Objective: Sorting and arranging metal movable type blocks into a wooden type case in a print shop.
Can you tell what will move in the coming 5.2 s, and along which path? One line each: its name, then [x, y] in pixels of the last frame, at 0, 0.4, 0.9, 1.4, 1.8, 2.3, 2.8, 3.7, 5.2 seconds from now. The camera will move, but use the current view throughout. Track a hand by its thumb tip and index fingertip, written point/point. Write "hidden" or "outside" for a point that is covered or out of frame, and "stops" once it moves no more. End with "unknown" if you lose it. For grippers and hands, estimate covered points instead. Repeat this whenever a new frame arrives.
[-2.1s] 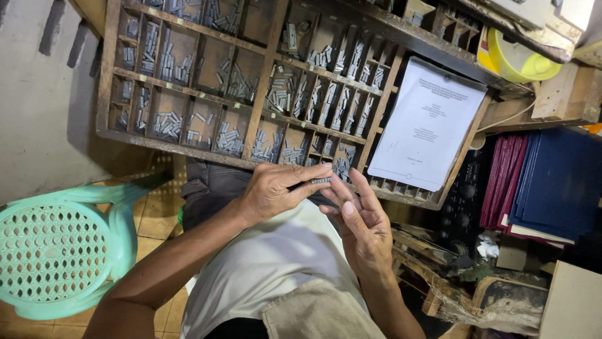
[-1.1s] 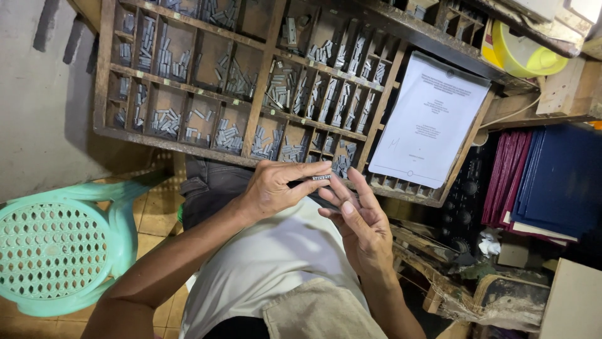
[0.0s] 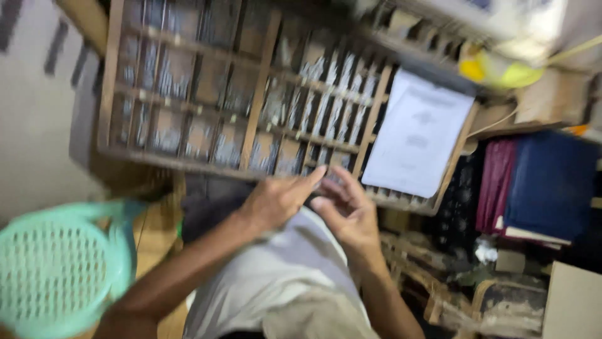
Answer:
left hand: [308, 191]/[325, 172] [293, 192]/[314, 158] [313, 194]/[325, 149] [233, 153]/[228, 124] [232, 153]/[227, 126] [232, 152]/[227, 125] [231, 151]/[228, 125] [231, 151]/[231, 127] [226, 152]/[227, 127]
right hand: [314, 204]/[334, 168] [311, 187]/[321, 169] [323, 188]/[328, 176] outside outside outside outside outside outside

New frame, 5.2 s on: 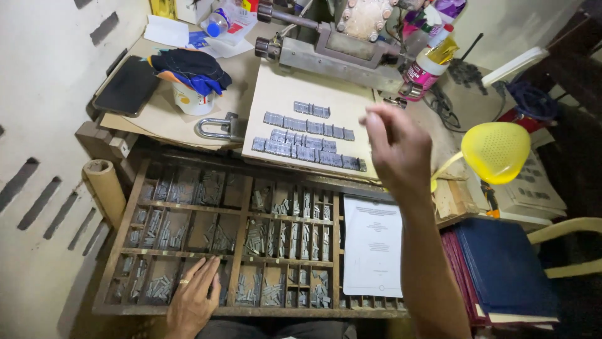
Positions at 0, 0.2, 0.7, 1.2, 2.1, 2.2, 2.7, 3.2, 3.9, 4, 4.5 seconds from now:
left hand: [218, 281]/[219, 258] [217, 274]/[219, 256] [223, 268]/[226, 254] [220, 268]/[224, 254] [221, 269]/[224, 254] [221, 268]/[225, 254] [220, 269]/[224, 254] [220, 269]/[224, 254] [219, 271]/[222, 256] [218, 271]/[222, 255] [235, 273]/[227, 254]
right hand: [368, 122]/[359, 120] [333, 231]/[328, 228] [313, 283]/[310, 284] [311, 280]/[307, 283] [309, 281]/[305, 282] [308, 281]/[305, 282] [308, 282]/[304, 282] [311, 280]/[307, 281] [314, 282]/[310, 282] stops

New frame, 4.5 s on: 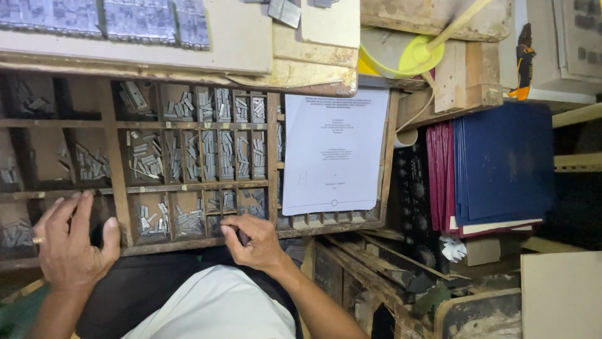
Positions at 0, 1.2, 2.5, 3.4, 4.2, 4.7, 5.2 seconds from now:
small metal type piece: hidden hidden hidden hidden [285, 233] [255, 265] hidden
left hand: [110, 218]/[90, 194] [107, 219]/[90, 192] [98, 227]/[88, 205] [100, 227]/[88, 202] [207, 235]/[216, 221] [232, 283]/[239, 272] [235, 280]/[239, 275]
right hand: [224, 227]/[222, 225] [224, 227]/[221, 224] [288, 242]/[286, 234] [291, 216]/[293, 220] [282, 233]/[291, 224] [274, 261]/[284, 245] [265, 262]/[265, 248]

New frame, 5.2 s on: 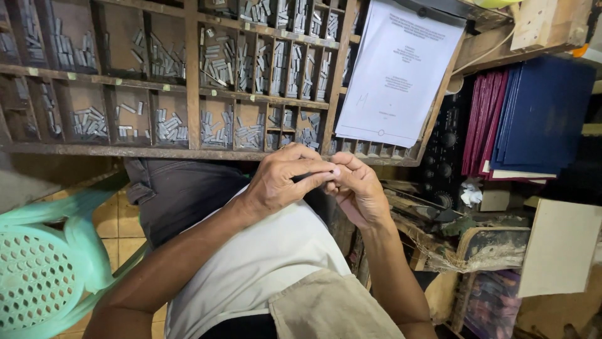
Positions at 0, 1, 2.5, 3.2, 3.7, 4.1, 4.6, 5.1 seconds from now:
left hand: [328, 173]/[335, 168] [305, 171]/[313, 163] [168, 118]/[160, 90] [166, 118]/[161, 92] [167, 119]/[161, 92] [166, 119]/[161, 93] [165, 119]/[159, 92] outside
right hand: [335, 171]/[333, 160] [320, 159]/[321, 166] outside unknown

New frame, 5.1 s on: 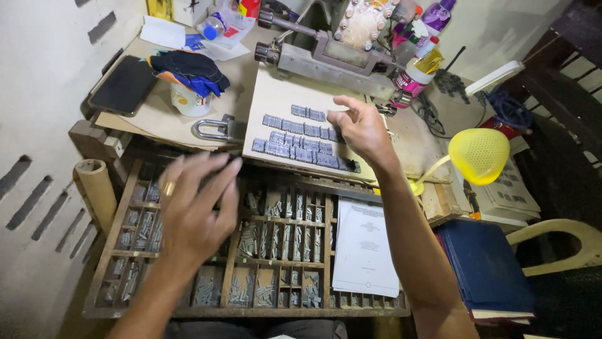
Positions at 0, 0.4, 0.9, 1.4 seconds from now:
left hand: [231, 181]/[236, 163] [277, 117]/[279, 116] stops
right hand: [329, 116]/[331, 101] [336, 115]/[330, 99] [345, 110]/[338, 96] [340, 120]/[340, 112]

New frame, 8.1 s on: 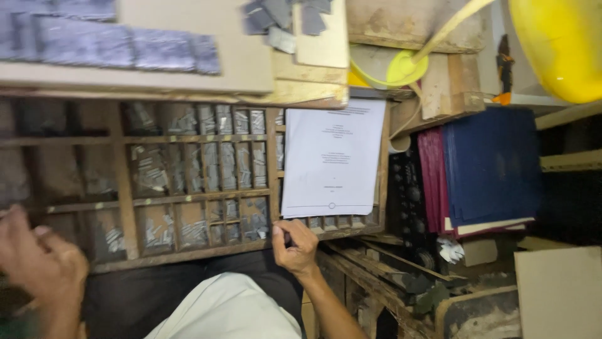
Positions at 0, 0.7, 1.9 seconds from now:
right hand: [278, 228]/[273, 228] [208, 215]/[207, 212] [176, 224]/[176, 220]

